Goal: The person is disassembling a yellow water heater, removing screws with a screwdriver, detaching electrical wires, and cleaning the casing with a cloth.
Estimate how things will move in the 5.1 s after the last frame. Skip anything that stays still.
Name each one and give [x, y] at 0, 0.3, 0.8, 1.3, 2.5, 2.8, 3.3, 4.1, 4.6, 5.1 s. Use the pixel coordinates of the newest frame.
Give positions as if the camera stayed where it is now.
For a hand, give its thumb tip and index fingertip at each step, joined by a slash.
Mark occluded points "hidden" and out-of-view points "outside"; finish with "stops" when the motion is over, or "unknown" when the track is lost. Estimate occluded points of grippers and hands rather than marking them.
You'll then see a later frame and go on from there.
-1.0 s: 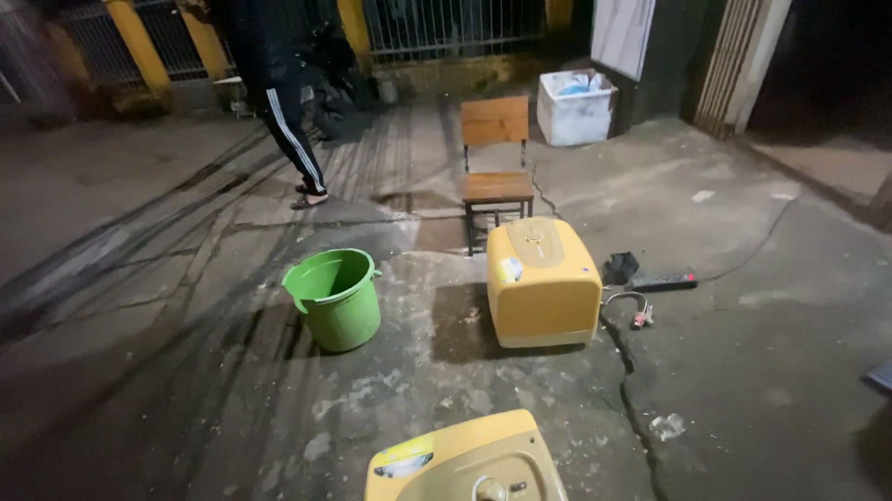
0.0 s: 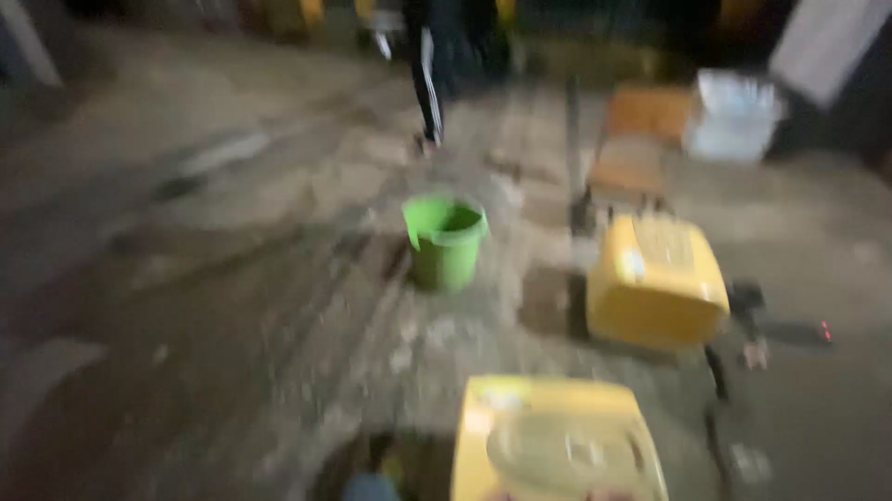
black and orange screwdriver: hidden hidden hidden hidden hidden hidden outside outside [666, 331] [653, 320]
small metal screw: hidden hidden [645, 400] [621, 375] [620, 377] [619, 378] [619, 378] [619, 378] [619, 378] [615, 370]
left hand: [504, 442]/[503, 439] [519, 488]/[516, 482] [527, 495]/[525, 487] outside/[529, 497] outside outside unknown
right hand: [614, 489]/[608, 484] [659, 428]/[662, 425] [660, 380]/[657, 382] [625, 383]/[629, 382] [659, 377]/[660, 375] outside outside outside [655, 341]/[683, 305] [644, 334]/[667, 297]

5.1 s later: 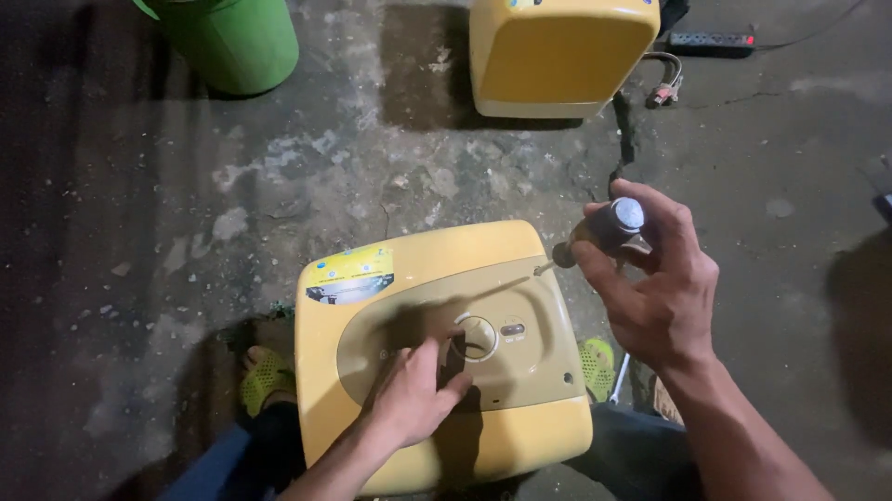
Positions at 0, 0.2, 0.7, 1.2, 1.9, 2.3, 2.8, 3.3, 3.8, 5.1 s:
black and orange screwdriver: [596, 232] [590, 233] [591, 230] [585, 229] [586, 227] [606, 224] [610, 228] [600, 227] [584, 230] [568, 229]
left hand: [463, 380]/[439, 369] [467, 383]/[440, 371] [464, 385]/[450, 346] [464, 383]/[452, 342] [464, 387]/[453, 337] [469, 385]/[456, 339] [466, 389]/[454, 347] [467, 387]/[453, 342] stops
right hand: [580, 255]/[622, 190] [575, 253]/[617, 190] [572, 244]/[612, 187] [569, 242]/[615, 184] [569, 241]/[616, 182] [596, 231]/[647, 176] [607, 231]/[651, 181] [588, 236]/[639, 182] [568, 248]/[615, 188] [583, 222]/[597, 198]

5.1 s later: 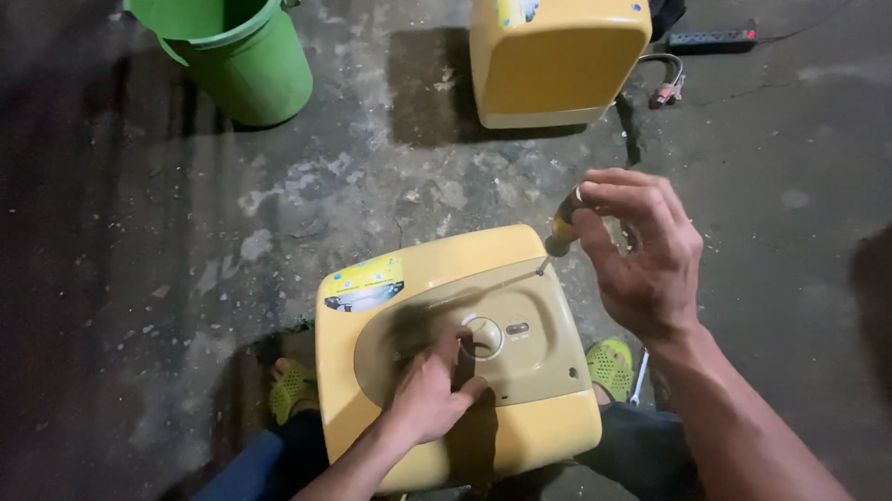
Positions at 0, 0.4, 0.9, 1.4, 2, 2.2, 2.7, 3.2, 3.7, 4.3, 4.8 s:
right hand: [580, 218]/[591, 195] [571, 224]/[597, 190] [564, 211]/[594, 208] [567, 207]/[604, 207] [566, 214]/[582, 195] [560, 213]/[594, 200] [565, 215]/[580, 196] [556, 220]/[588, 204] [559, 228]/[575, 200] [563, 218]/[581, 194] [576, 211]/[600, 198]

